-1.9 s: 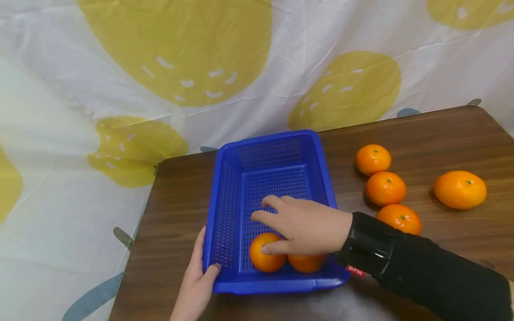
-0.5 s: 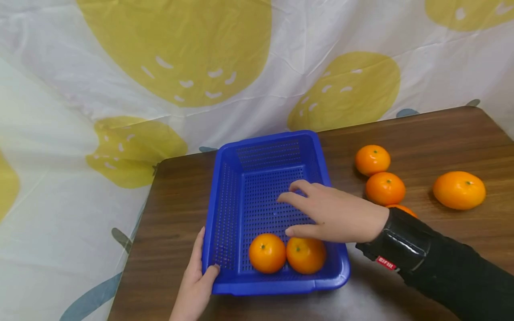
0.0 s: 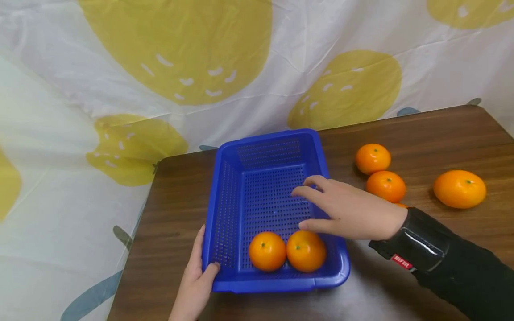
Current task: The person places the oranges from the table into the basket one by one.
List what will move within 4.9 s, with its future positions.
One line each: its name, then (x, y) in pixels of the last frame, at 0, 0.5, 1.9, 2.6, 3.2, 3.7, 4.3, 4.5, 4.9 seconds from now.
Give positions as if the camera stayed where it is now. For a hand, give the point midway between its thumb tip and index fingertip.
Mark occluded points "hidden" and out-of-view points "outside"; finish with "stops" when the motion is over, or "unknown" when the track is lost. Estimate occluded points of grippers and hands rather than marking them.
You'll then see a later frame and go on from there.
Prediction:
right hand: (290, 206) (301, 202) (339, 200) (352, 205) (358, 211) (359, 219) stops

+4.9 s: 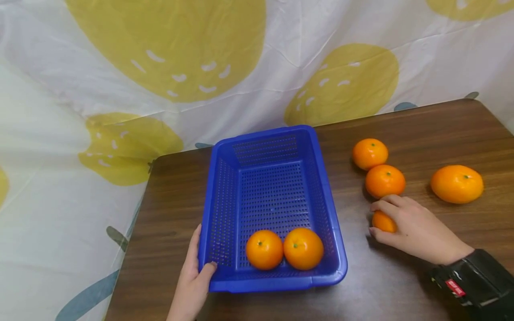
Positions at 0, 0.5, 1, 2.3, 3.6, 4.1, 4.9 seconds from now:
orange: (394, 219) (393, 219) (390, 218) (374, 209) (356, 198) (344, 195) (324, 195)
right hand: (357, 217) (357, 216) (355, 214) (340, 207) (322, 198) (313, 195) (296, 197)

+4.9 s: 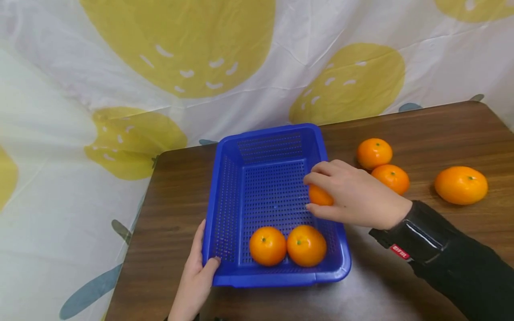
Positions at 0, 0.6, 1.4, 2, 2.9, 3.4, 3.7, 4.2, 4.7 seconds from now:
orange: (329, 193) (316, 192) (300, 192) (288, 193) (279, 193) (281, 195) (285, 196) (290, 198) (290, 202)
right hand: (300, 194) (288, 196) (273, 196) (263, 197) (255, 197) (257, 199) (262, 198) (266, 201) (268, 207)

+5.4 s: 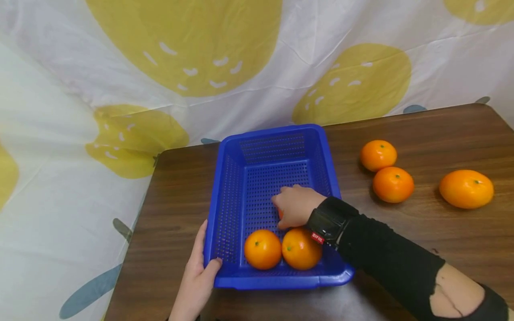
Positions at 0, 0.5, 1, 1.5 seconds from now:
right hand: (275, 217) (271, 212) (270, 206) (266, 192)

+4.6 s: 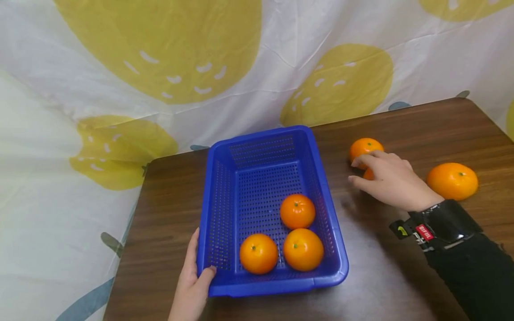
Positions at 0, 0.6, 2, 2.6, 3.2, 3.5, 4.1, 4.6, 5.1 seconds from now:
orange: (379, 179) (379, 179) (381, 179) (381, 179) (382, 179) (382, 178) (372, 171) (362, 167) (351, 164)
right hand: (339, 172) (350, 173) (351, 179) (352, 179) (352, 180) (352, 178) (340, 172) (332, 169) (321, 166)

